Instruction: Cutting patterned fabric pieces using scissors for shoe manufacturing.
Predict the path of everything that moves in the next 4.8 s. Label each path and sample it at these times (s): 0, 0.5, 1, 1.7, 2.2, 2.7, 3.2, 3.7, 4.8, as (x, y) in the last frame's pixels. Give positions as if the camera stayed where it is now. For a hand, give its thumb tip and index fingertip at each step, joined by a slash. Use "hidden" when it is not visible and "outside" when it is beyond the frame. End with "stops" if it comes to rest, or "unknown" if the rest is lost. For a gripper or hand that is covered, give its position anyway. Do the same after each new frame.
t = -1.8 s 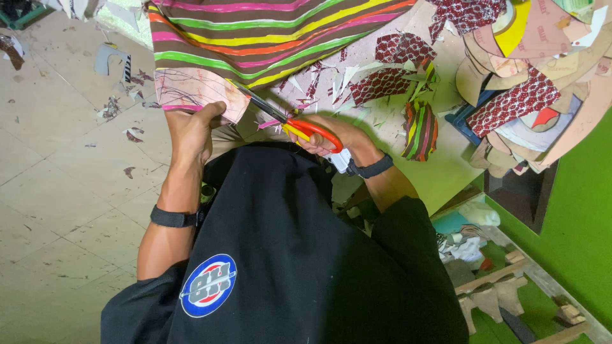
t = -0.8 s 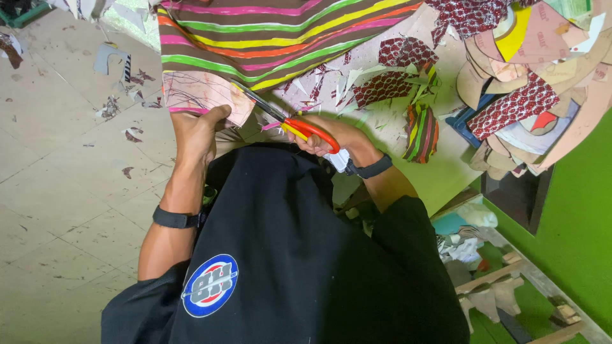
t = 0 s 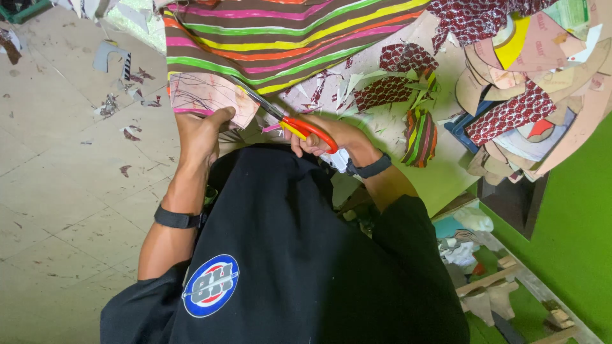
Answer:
red and yellow handled scissors: (282, 118) (282, 117) (280, 115) (279, 112) (274, 112) (274, 113) (290, 121) (271, 109) (271, 81)
pink cardboard pattern template: (215, 95) (217, 97) (220, 99) (222, 102) (223, 104) (224, 106) (217, 99) (200, 88) (207, 77)
large brown fabric with colorful stripes: (277, 42) (279, 44) (282, 46) (286, 45) (287, 46) (287, 48) (281, 43) (268, 34) (278, 9)
left hand: (232, 110)/(216, 85) (234, 111)/(218, 86) (237, 112)/(222, 88) (237, 117)/(225, 93) (239, 118)/(225, 95) (237, 121)/(224, 97) (230, 118)/(223, 93) (206, 87)/(201, 72) (219, 75)/(205, 57)
right hand: (298, 141)/(289, 138) (300, 147)/(291, 138) (297, 141)/(289, 135) (293, 134)/(286, 132) (296, 139)/(283, 132) (289, 136)/(281, 133) (310, 141)/(298, 138) (287, 131)/(280, 128) (290, 102)/(286, 102)

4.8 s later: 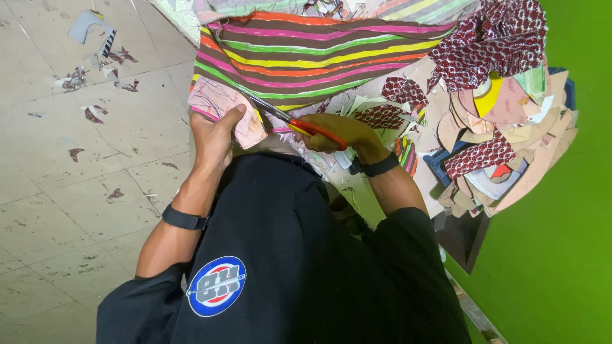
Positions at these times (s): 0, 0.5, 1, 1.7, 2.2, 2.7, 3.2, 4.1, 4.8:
red and yellow handled scissors: (291, 121) (292, 122) (292, 121) (293, 120) (291, 118) (286, 118) (282, 116) (286, 113) (281, 111)
right hand: (309, 144)/(298, 140) (311, 146)/(297, 141) (317, 143)/(298, 139) (318, 149)/(299, 137) (319, 145)/(299, 137) (318, 139)/(293, 136) (315, 137)/(294, 135) (317, 141)/(298, 132) (319, 132)/(291, 131)

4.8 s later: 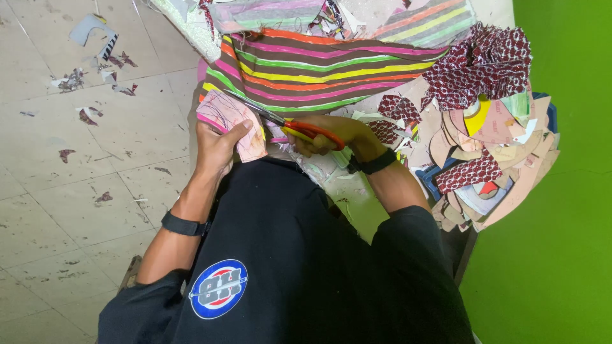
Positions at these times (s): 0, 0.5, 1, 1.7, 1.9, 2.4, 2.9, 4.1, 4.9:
pink cardboard pattern template: (235, 118) (237, 120) (240, 121) (241, 124) (243, 126) (243, 129) (243, 129) (243, 136) (242, 142)
large brown fabric with colorful stripes: (312, 73) (313, 74) (316, 75) (319, 75) (319, 75) (318, 76) (319, 77) stops
left hand: (250, 123)/(241, 104) (251, 125)/(243, 107) (253, 125)/(246, 107) (255, 129)/(248, 111) (256, 130)/(249, 112) (258, 135)/(249, 111) (258, 133)/(246, 107) (253, 144)/(247, 120) (253, 148)/(249, 128)

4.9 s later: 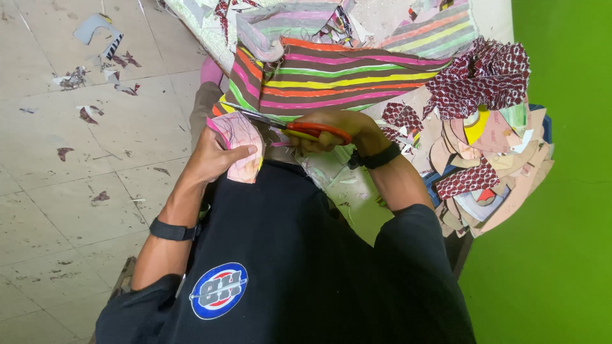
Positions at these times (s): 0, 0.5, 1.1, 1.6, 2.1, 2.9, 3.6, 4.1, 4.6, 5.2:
red and yellow handled scissors: (286, 127) (289, 129) (294, 134) (289, 139) (305, 143) (311, 150) (295, 145) stops
pink cardboard pattern template: (242, 142) (239, 143) (237, 152) (234, 156) (240, 150) stops
left hand: (253, 149)/(248, 128) (250, 149)/(246, 126) (249, 160)/(247, 128) (246, 162)/(244, 130) stops
right hand: (324, 141)/(296, 149) (328, 138)/(304, 149) (340, 138)/(293, 152) (339, 145)/(293, 158) (356, 159)/(307, 165) (332, 171)/(315, 174) (313, 157)/(295, 168) (308, 155)/(294, 168) (301, 156)/(300, 166) (305, 158)/(294, 167)

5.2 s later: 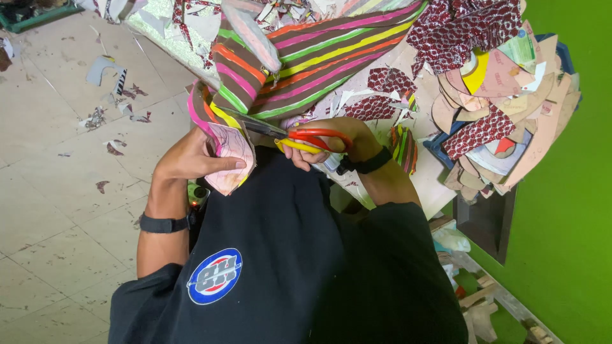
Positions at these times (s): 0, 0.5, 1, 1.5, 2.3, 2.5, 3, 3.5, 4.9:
red and yellow handled scissors: (284, 136) (282, 135) (284, 135) (289, 130) (355, 106) (365, 114) (400, 129) (379, 131) (311, 77)
pink cardboard pattern template: (231, 156) (228, 156) (227, 155) (230, 150) (266, 65) (296, 52) (365, 93) (334, 113) (285, 84)
large brown fabric with colorful stripes: (301, 64) (298, 61) (298, 63) (302, 61) (328, 71) (357, 68) (331, 29) (299, 26) (232, 48)
left hand: (240, 165)/(239, 124) (237, 166)/(237, 124) (235, 167)/(236, 129) (237, 160)/(237, 113) (283, 79)/(279, 47) (312, 65)/(310, 40) (376, 99)/(379, 85) (311, 80)/(318, 44) (181, 74)/(179, 73)
right hand: (299, 148)/(291, 160) (294, 139)/(288, 157) (292, 139)/(290, 157) (307, 152)/(296, 151) (345, 134)/(346, 123) (348, 138)/(353, 125) (361, 124)/(380, 127) (344, 134)/(360, 133) (305, 91)/(317, 87)

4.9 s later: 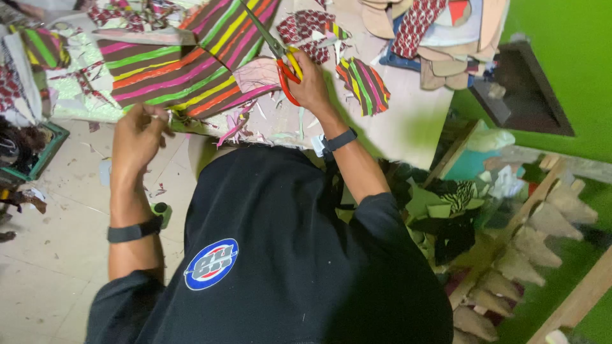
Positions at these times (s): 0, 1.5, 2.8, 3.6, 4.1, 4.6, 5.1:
red and yellow handled scissors: (280, 53) (268, 128) (252, 104) (251, 105) (252, 106) (252, 103) (251, 101)
pink cardboard pattern template: (260, 75) (264, 54) (261, 50) (260, 48) (261, 49) (262, 48) (261, 44)
large brown fabric with colorful stripes: (196, 69) (210, 55) (205, 53) (203, 51) (204, 52) (204, 52) (202, 47)
left hand: (165, 115)/(163, 116) (250, 56)/(262, 53) (247, 54)/(262, 50) (246, 52)/(261, 48) stops
right hand: (282, 71)/(291, 60) (262, 145)/(267, 137) (243, 122)/(254, 119) stops

